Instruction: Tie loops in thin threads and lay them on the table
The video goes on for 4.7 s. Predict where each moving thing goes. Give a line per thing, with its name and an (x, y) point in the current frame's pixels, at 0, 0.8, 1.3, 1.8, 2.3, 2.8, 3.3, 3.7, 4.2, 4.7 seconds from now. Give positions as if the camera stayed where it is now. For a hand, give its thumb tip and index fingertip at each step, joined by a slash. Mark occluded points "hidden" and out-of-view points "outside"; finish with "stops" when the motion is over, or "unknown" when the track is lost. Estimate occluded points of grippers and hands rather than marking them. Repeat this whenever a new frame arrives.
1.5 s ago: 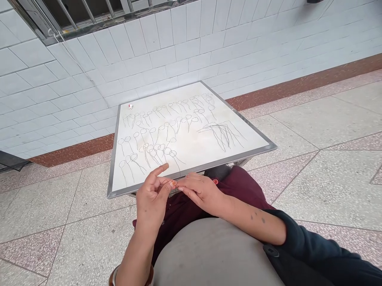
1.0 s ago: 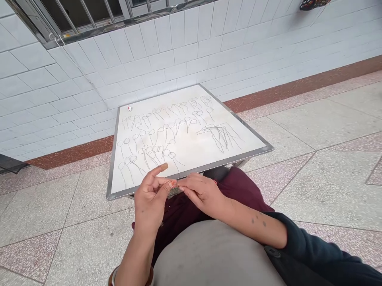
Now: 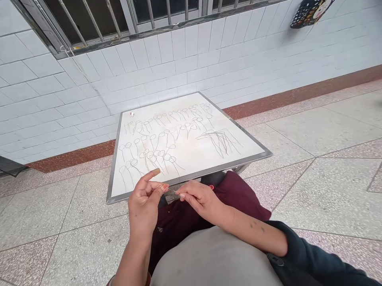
thin thread: (173, 191) (184, 184) (177, 188) (179, 189) (182, 188) (185, 192) (185, 192) (189, 182) stops
left hand: (166, 183)/(159, 169) (160, 181)/(150, 168) (161, 182)/(157, 170) (160, 186)/(159, 176) (176, 191)/(173, 179) (177, 198)/(177, 181) (173, 203)/(175, 185) (174, 192)/(171, 176) (174, 193)/(168, 176) (172, 196)/(169, 180)
right hand: (183, 193)/(178, 198) (209, 184)/(204, 184) (185, 189)/(181, 185) (188, 188)/(182, 178) (187, 185)/(184, 188) (190, 187)/(187, 191) (193, 185)/(190, 190) (194, 179)/(192, 183) stops

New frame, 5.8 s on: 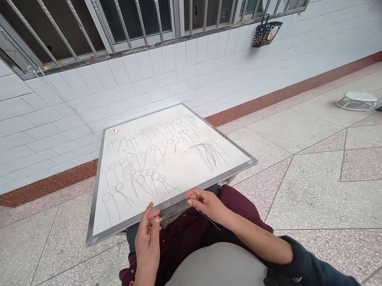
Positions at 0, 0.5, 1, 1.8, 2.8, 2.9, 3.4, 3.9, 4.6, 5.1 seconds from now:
thin thread: (198, 211) (198, 157) hidden hidden hidden hidden hidden hidden hidden hidden
thin thread: (164, 182) (164, 182) (164, 182) (164, 187) (167, 222) (167, 224) (176, 222) (181, 223) (173, 219) (171, 230)
left hand: (157, 217)/(151, 205) (163, 221)/(160, 213) (165, 215)/(163, 209) (161, 218)/(160, 212) (156, 211)/(148, 198) (155, 214)/(145, 202) (172, 222)/(161, 206) (167, 224)/(162, 207) (169, 232)/(165, 211) (166, 241)/(163, 219)
right hand: (189, 201)/(187, 199) (201, 163)/(200, 163) (175, 180)/(175, 181) (172, 191)/(172, 192) (172, 221)/(172, 224) (173, 222)/(172, 227) (174, 214)/(174, 215) (176, 208)/(174, 210) (178, 211)/(173, 215) (178, 218)/(173, 223)

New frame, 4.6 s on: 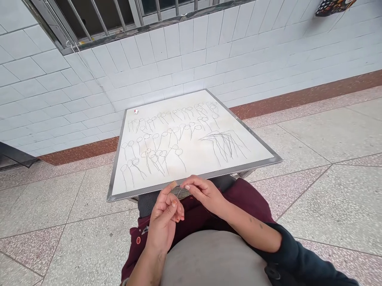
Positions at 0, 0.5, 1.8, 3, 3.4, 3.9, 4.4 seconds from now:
thin thread: (180, 191) (177, 200) (179, 205) (180, 207) (187, 203) (189, 199) (191, 196)
left hand: (175, 200)/(174, 184) (171, 207)/(171, 191) (177, 205)/(176, 187) (173, 205)/(171, 184) (182, 203)/(176, 184) (186, 204)/(180, 183) (183, 204)/(188, 187)
right hand: (186, 186)/(181, 189) (185, 192)/(179, 196) (187, 203)/(181, 206) (192, 198)/(184, 199) (191, 204)/(188, 195) (193, 198)/(191, 198) (195, 193)/(193, 197)

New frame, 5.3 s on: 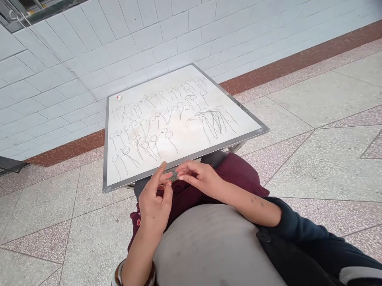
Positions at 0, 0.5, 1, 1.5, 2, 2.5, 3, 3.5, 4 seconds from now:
left hand: (169, 182)/(164, 164) (175, 178)/(171, 162) (176, 177)/(172, 162) (174, 176)/(168, 162) (172, 175)/(165, 161) (172, 175)/(166, 161) (172, 174)/(168, 162) (173, 173)/(167, 160) (159, 172)/(156, 161)
right hand: (182, 177)/(177, 173) (180, 179)/(179, 177) (180, 177)/(179, 179) (178, 177)/(175, 178) (177, 179)/(173, 178) (178, 178)/(173, 179) (179, 177)/(173, 180) (178, 177)/(174, 181) (184, 181)/(180, 185)

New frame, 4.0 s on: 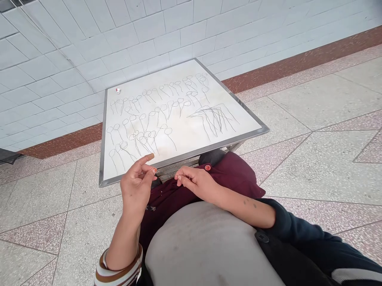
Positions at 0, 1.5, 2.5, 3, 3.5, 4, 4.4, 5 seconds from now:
thin thread: (169, 174) (194, 130) (204, 120) hidden hidden hidden hidden hidden
left hand: (157, 168)/(154, 156) (177, 168)/(176, 168) (176, 174)/(176, 171) (173, 174)/(172, 171) (168, 186)/(171, 179) (167, 212)/(170, 204) (163, 204)/(162, 194) (154, 151)/(149, 143)
right hand: (182, 178)/(178, 182) (198, 139)/(197, 142) (204, 126)/(205, 125) (188, 148)/(184, 146) (185, 183)/(184, 180) unknown

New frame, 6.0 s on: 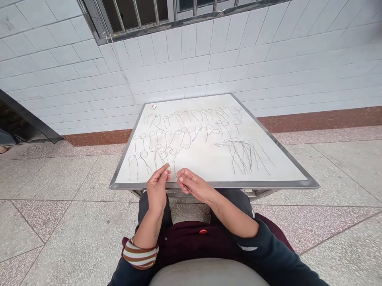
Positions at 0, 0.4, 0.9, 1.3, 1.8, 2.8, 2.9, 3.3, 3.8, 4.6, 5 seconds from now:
thin thread: (178, 176) (182, 179) (189, 192) (184, 203) (192, 208) (211, 176) (206, 181) (196, 201) (188, 200) (206, 211) (211, 217)
left hand: (168, 172)/(167, 165) (180, 181)/(174, 166) (179, 182)/(175, 169) (184, 186)/(178, 169) (186, 189)/(179, 171) (161, 198)/(159, 181) (163, 196)/(160, 179) (186, 200)/(184, 182) (176, 207)/(174, 186) (184, 201)/(180, 180) (185, 206)/(186, 184)
right hand: (179, 177)/(179, 178) (183, 176)/(182, 177) (184, 178)/(182, 173) (186, 175)/(181, 177) (187, 178)/(185, 183) (206, 176)/(202, 178) (204, 179)/(200, 181) (189, 198)/(185, 200) (193, 197)/(188, 200) (190, 198)/(187, 198) (191, 203)/(187, 205)

